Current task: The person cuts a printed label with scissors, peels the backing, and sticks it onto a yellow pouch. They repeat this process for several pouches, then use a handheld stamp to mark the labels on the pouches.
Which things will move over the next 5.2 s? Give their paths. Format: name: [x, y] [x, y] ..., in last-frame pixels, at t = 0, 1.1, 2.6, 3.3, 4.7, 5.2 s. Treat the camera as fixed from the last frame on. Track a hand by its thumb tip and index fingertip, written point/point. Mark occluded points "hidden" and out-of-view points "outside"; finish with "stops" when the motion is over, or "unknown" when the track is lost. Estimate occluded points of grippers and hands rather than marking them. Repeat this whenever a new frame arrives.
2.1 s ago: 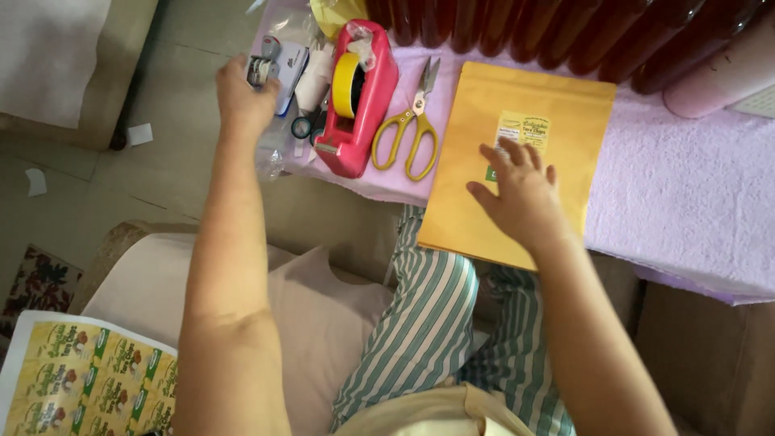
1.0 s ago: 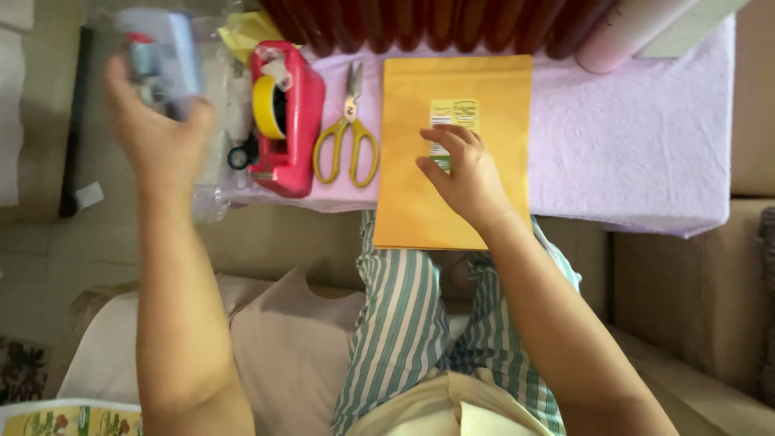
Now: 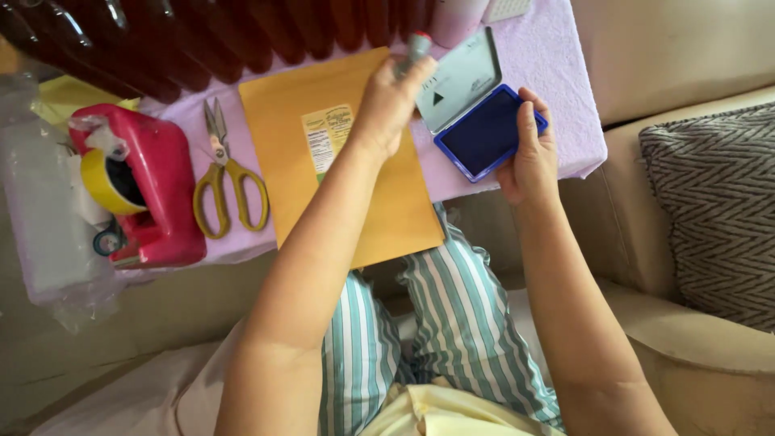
handheld date stamp with red cap: [413, 55] [413, 99] hidden hidden [316, 147] [325, 160]
left hand: [432, 60]/[429, 61] [400, 61]/[412, 81] [470, 133]/[509, 96] [479, 130]/[515, 99] [320, 155]/[322, 111] [324, 171]/[327, 142]
right hand: [531, 103]/[524, 95] [459, 173]/[532, 106] [459, 167]/[524, 112] [464, 168]/[520, 115] [360, 199]/[349, 169] [360, 200]/[350, 168]

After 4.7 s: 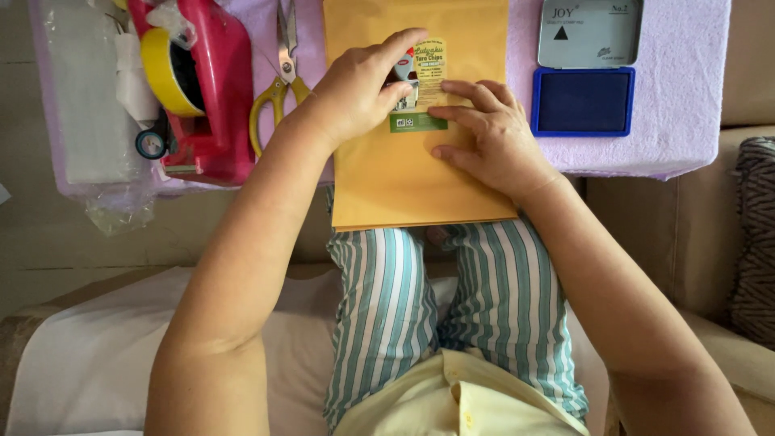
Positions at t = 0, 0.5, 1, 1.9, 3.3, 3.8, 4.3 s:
handheld date stamp with red cap: [406, 78] [414, 94] [363, 41] [257, 140] [234, 171] [233, 197] [265, 189]
yellow labeled pouch: [419, 107] [419, 107] [419, 107] [422, 82] [576, 60] outside outside
left hand: [406, 88]/[425, 33] [405, 108]/[427, 72] [368, 49]/[346, 13] [257, 151]/[184, 117] [231, 184]/[165, 155] [233, 203]/[170, 182] [265, 196]/[216, 166]
right hand: [437, 149]/[433, 111] [437, 149]/[434, 111] [439, 172]/[433, 128] [472, 154]/[472, 147] outside unknown

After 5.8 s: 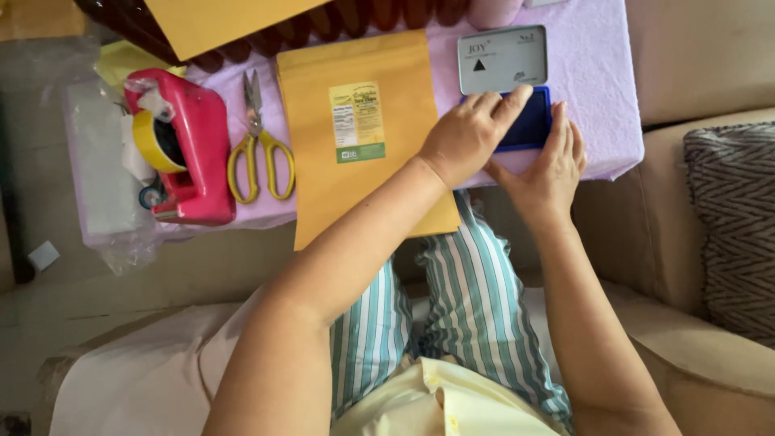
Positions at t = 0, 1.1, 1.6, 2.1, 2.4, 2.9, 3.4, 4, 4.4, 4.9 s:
handheld date stamp with red cap: hidden [335, 119] [339, 126] [347, 136] [311, 112] [228, 137] [203, 97] [251, 250] [273, 278] [301, 231]
yellow labeled pouch: [230, 19] hidden hidden hidden hidden hidden [205, 61] [382, 341] [420, 345] [407, 372]
left hand: [510, 115]/[526, 88] [336, 126]/[348, 87] [342, 135]/[348, 98] [346, 146]/[354, 118] [318, 117]/[301, 75] [207, 108]/[202, 111] [183, 41]/[171, 56] [279, 249]/[287, 246] [305, 277]/[309, 275] [322, 253]/[321, 220]
right hand: [486, 170]/[563, 105] [379, 200]/[368, 170] [380, 201]/[368, 169] [380, 200]/[368, 170] [373, 214]/[367, 169] [364, 227]/[349, 185] [383, 175]/[379, 157] [512, 254]/[506, 198] [507, 298]/[523, 225] [517, 306]/[520, 241]

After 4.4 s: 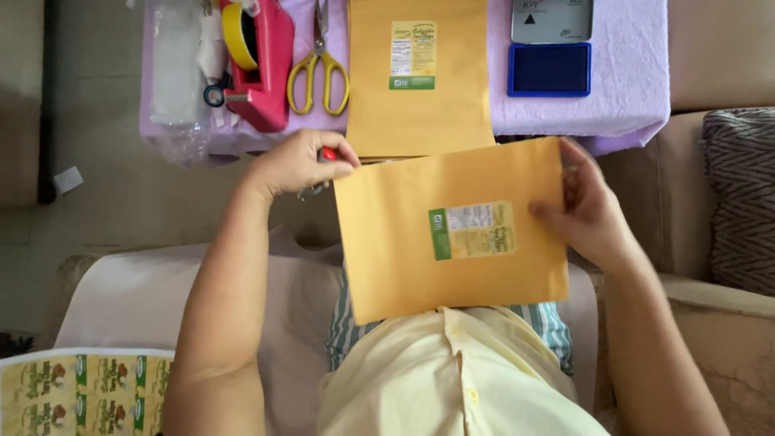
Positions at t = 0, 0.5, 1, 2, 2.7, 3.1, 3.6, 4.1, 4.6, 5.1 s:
handheld date stamp with red cap: [322, 165] [350, 137] [358, 145] [298, 107] [318, 93] [515, 40] [550, 52] [553, 54] [483, 2] [401, 33]
yellow labeled pouch: [453, 230] [439, 247] [428, 242] [430, 239] hidden hidden hidden hidden hidden hidden
yellow labeled pouch: [418, 73] [418, 73] [422, 72] [429, 42] [441, 223] [430, 228] stops
left hand: [351, 170]/[354, 170] [365, 160]/[368, 133] [357, 145]/[357, 148] [309, 74]/[310, 89] [300, 60]/[296, 48] [512, 43]/[528, 19] [546, 55]/[561, 41] [550, 59]/[563, 44] [481, 13]/outside [402, 41]/[415, 3]
right hand: [536, 205]/[559, 142] [543, 214]/[556, 152] [534, 187]/[543, 132] [522, 28]/[514, 1] [431, 323]/[438, 306] [584, 111]/[582, 92] [582, 112]/[583, 99] [520, 106]/[522, 104] [468, 92]/[469, 79] [445, 92]/[442, 72]

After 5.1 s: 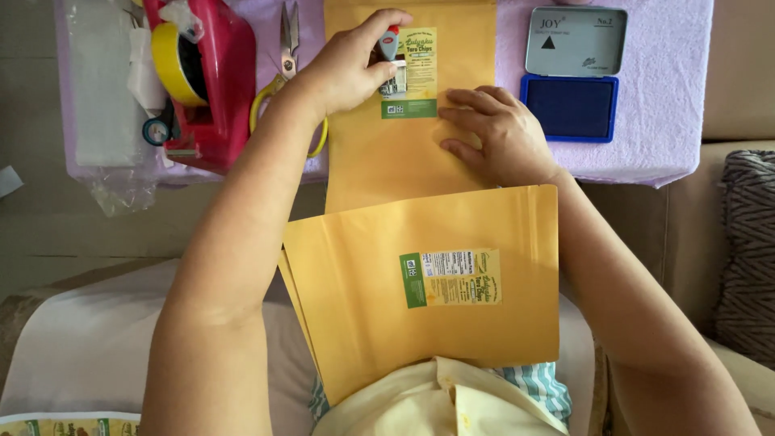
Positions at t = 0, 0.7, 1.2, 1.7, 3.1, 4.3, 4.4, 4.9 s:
handheld date stamp with red cap: [391, 61] [395, 71] [400, 84] [300, 93] [428, 179] hidden hidden hidden
yellow labeled pouch: [412, 97] [412, 97] [412, 97] [412, 97] [410, 92] [425, 41] [440, 58] [456, 246]
left hand: [392, 69]/[409, 24] [387, 83]/[411, 45] [390, 97]/[408, 70] [301, 46]/[294, 46] [436, 212]/[432, 174] [340, 104]/[355, 125] [332, 166]/[345, 180] [260, 299]/[256, 290]
right hand: [444, 138]/[441, 112] [443, 138]/[441, 110] [443, 138]/[441, 113] [481, 189]/[472, 160] [502, 160]/[508, 122] [561, 145]/[552, 129] [570, 151]/[606, 111] [525, 327]/[522, 326]

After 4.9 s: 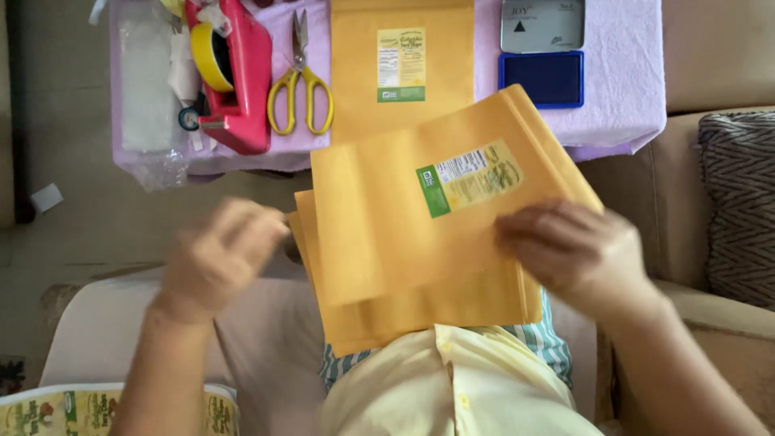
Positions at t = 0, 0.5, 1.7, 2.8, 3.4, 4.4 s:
handheld date stamp with red cap: hidden [400, 76] [541, 60] [387, 54] [397, 63] [360, 109]
yellow labeled pouch: [448, 196] [431, 248] [425, 245] stops
left hand: [280, 229]/[276, 221] [410, 82]/[410, 33] [537, 64]/[558, 39] [391, 50]/[394, 29] [392, 74]/[396, 59] [351, 124]/[357, 118]
right hand: [503, 235]/[501, 237] [463, 323]/[458, 305] [491, 267]/[484, 260] [468, 243]/[458, 239] [464, 242]/[456, 239] [491, 152]/[482, 140]

